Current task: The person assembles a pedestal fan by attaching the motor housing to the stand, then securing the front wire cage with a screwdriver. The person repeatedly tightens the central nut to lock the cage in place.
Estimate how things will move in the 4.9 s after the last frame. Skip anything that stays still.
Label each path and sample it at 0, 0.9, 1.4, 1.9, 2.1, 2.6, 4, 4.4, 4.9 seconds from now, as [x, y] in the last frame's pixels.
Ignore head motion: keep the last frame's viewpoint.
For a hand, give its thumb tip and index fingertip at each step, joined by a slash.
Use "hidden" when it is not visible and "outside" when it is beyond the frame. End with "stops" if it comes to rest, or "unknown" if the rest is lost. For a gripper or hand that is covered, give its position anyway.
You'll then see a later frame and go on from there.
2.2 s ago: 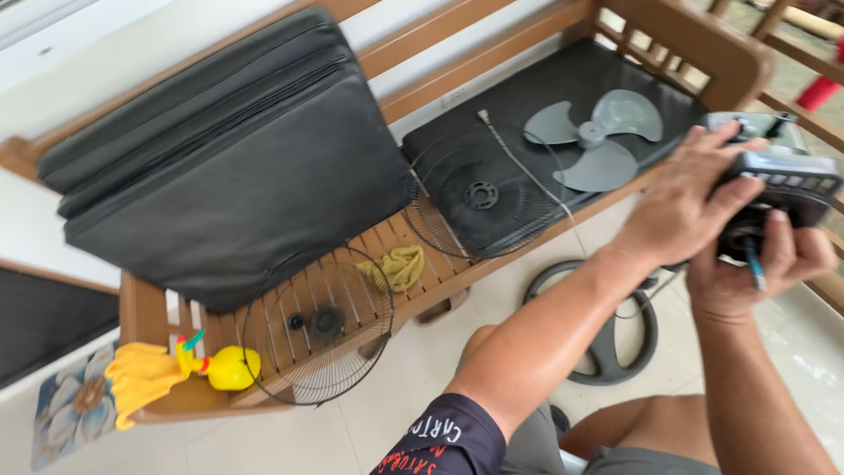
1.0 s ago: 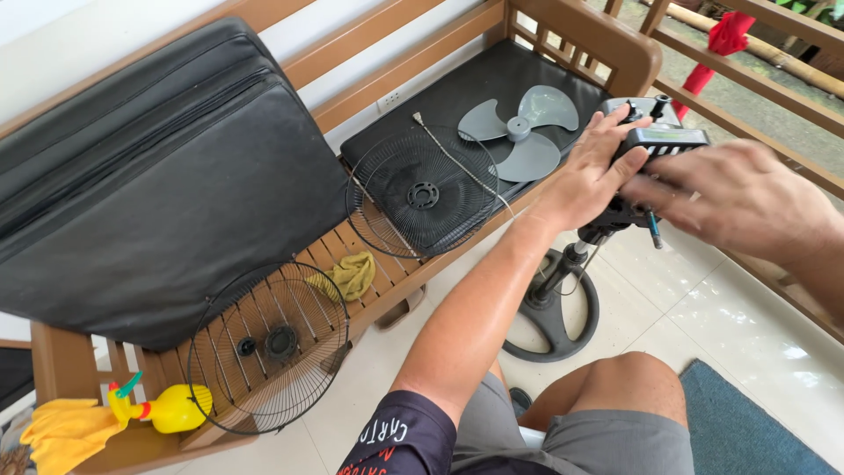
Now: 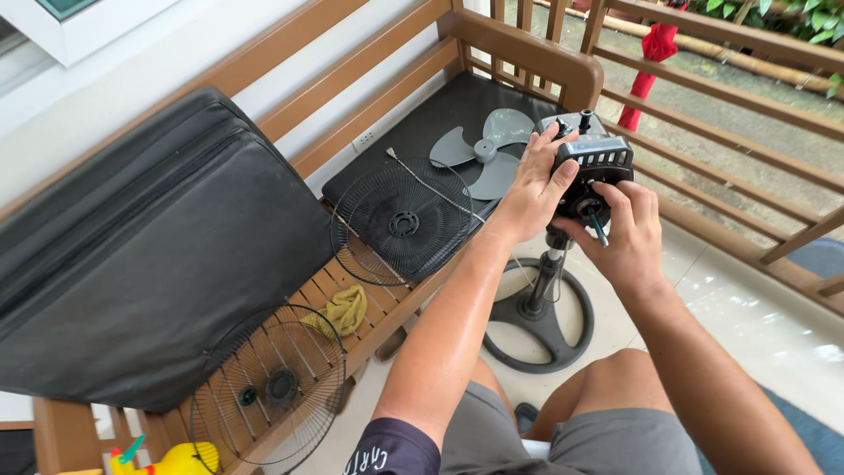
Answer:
right hand: [558, 224]/[595, 181] [567, 221]/[584, 196] [553, 219]/[612, 192] [605, 238]/[563, 217] [594, 239]/[602, 197] [613, 241]/[575, 217] [606, 242]/[582, 218] [560, 225]/[601, 197] [567, 229]/[597, 198]

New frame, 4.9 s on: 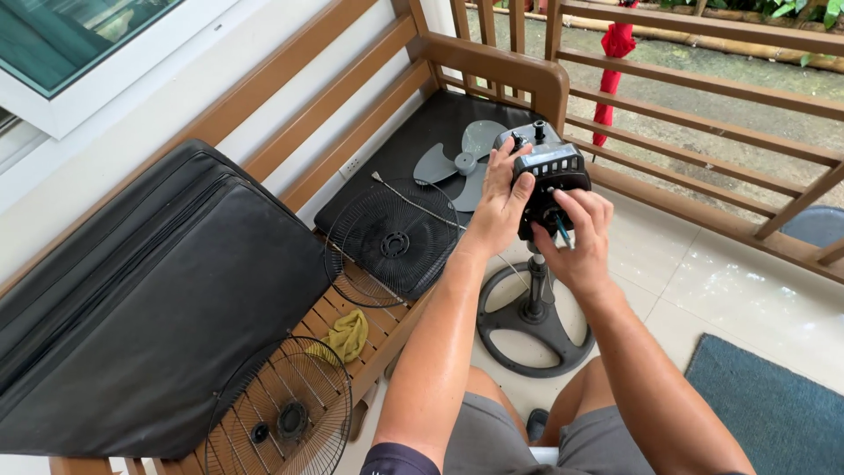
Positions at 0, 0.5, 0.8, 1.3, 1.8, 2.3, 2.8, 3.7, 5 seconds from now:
right hand: [538, 224]/[557, 192] [539, 225]/[562, 193] [534, 222]/[584, 182] [541, 226]/[570, 193] [559, 228]/[559, 197] [543, 233]/[570, 199] [530, 220]/[579, 183] [541, 232]/[554, 196] [546, 244]/[572, 222]

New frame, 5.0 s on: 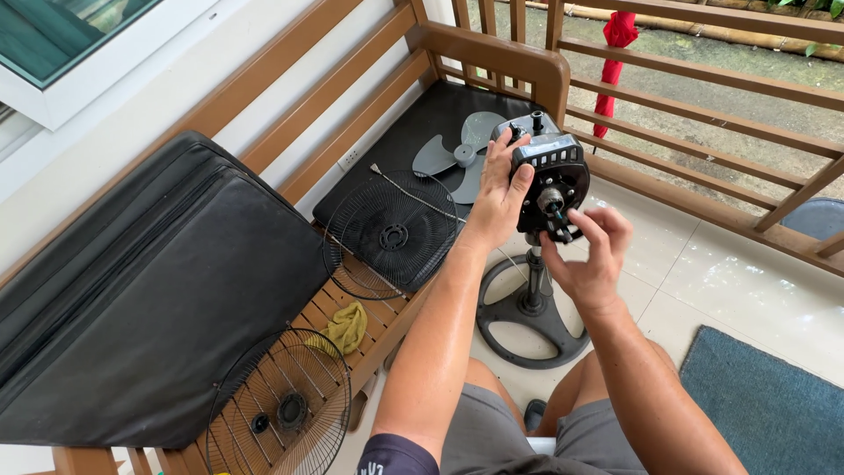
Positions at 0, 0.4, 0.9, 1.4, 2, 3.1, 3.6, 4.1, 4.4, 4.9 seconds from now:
black plastic lock nut: [559, 226] [584, 201] [566, 225] [587, 249] [622, 352] [671, 330] [640, 318] [628, 313] [610, 319] [584, 325]
black wire rear fan guard with open hub: [393, 236] [393, 236] [393, 236] [390, 227] [305, 253] [613, 223] [611, 196] [597, 187] [601, 183] [600, 177]
left hand: [529, 166]/[528, 136] [463, 231]/[495, 218] [459, 273]/[460, 270] [393, 288]/[400, 286] [322, 360]/[312, 350] [413, 262]/[419, 252] [413, 240]/[418, 231] [412, 233]/[416, 227] [415, 214]/[416, 206] [421, 177]/[414, 171]
right hand: [547, 238]/[573, 215] [620, 235]/[602, 215] [583, 242]/[590, 221] [608, 250]/[604, 246] [639, 337]/[615, 340] [682, 294]/[679, 278] [647, 284]/[646, 268] [631, 278]/[630, 266] [610, 287]/[608, 277] [582, 293]/[577, 286]

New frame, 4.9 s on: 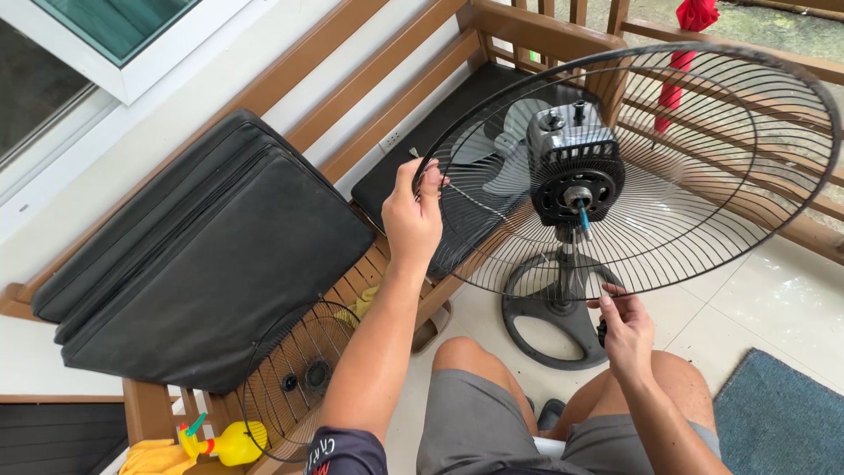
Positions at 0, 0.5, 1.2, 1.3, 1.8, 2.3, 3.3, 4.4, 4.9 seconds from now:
black plastic lock nut: [603, 330] [606, 279] [588, 219] [589, 218] [584, 219] [591, 219] [595, 219] [616, 221] [616, 231]
left hand: [436, 169]/[432, 162] [438, 166]/[432, 160] [343, 180]/[389, 160] [351, 171]/[386, 149] [436, 210]/[438, 193] [451, 167]/[457, 145] [498, 140]/[509, 124] [551, 150]/[536, 119] [551, 148]/[537, 115]
right hand: [604, 297]/[602, 289] [573, 270]/[601, 242] [568, 209]/[582, 192] [567, 211]/[581, 193] [563, 211]/[577, 191] [567, 210]/[584, 193] [574, 213]/[586, 195] [592, 222]/[594, 178] [593, 217]/[614, 177]

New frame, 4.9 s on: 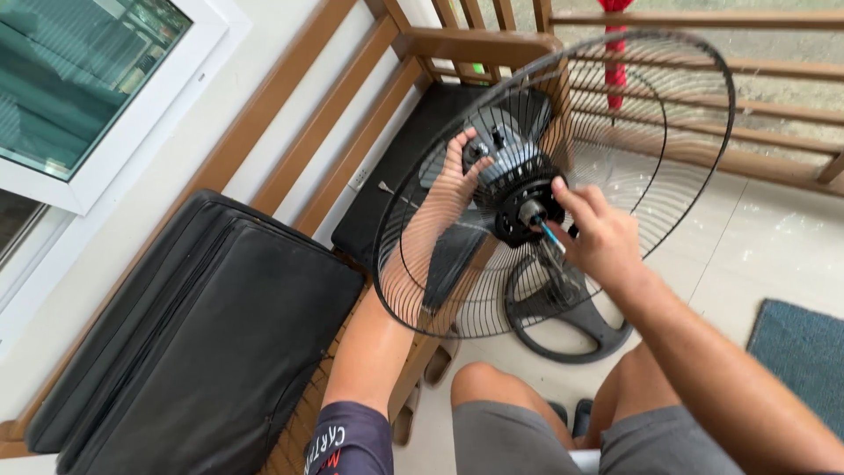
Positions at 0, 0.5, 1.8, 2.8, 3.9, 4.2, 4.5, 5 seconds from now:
left hand: [495, 160]/[476, 131] [497, 156]/[479, 126] [484, 211]/[450, 141] [523, 355]/[514, 358] [539, 228]/[538, 195] [523, 228]/[503, 192] [486, 297]/[447, 300] [524, 287]/[521, 275]
right hand: [550, 220]/[556, 180] [546, 222]/[545, 191] [534, 227]/[544, 199] [537, 227]/[548, 198] [566, 241]/[548, 191] [568, 240]/[544, 195] [544, 234]/[547, 192] [540, 229]/[544, 194]

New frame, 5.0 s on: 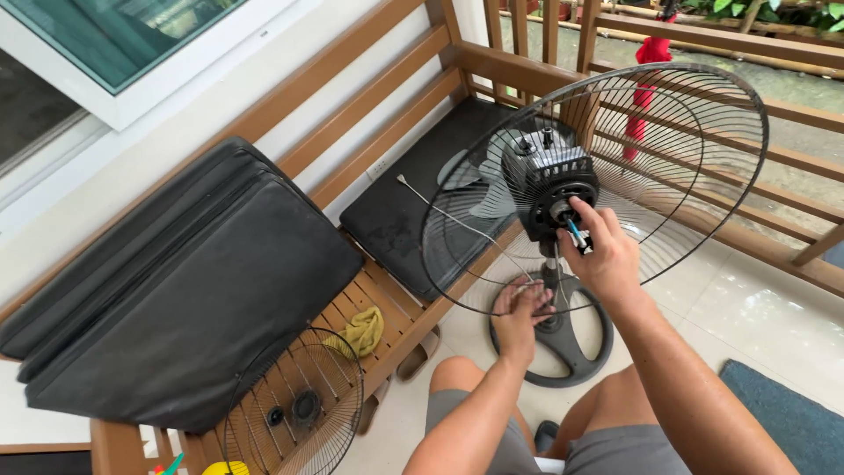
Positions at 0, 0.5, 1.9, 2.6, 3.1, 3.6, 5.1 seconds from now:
black plastic lock nut: [583, 241] [600, 240] [564, 229] [557, 215] [559, 216] [558, 215] [564, 219]
left hand: [530, 288]/[527, 279] [514, 282]/[516, 278] [513, 282]/[517, 280] [517, 282]/[520, 279] [518, 283]/[522, 278] [520, 283]/[521, 280] [519, 148]/[530, 155]
right hand: [561, 231]/[573, 197] [589, 246]/[602, 219] [555, 237]/[573, 217] [552, 226]/[567, 202] [561, 227]/[555, 195] [558, 223]/[552, 196] [548, 230]/[567, 201]

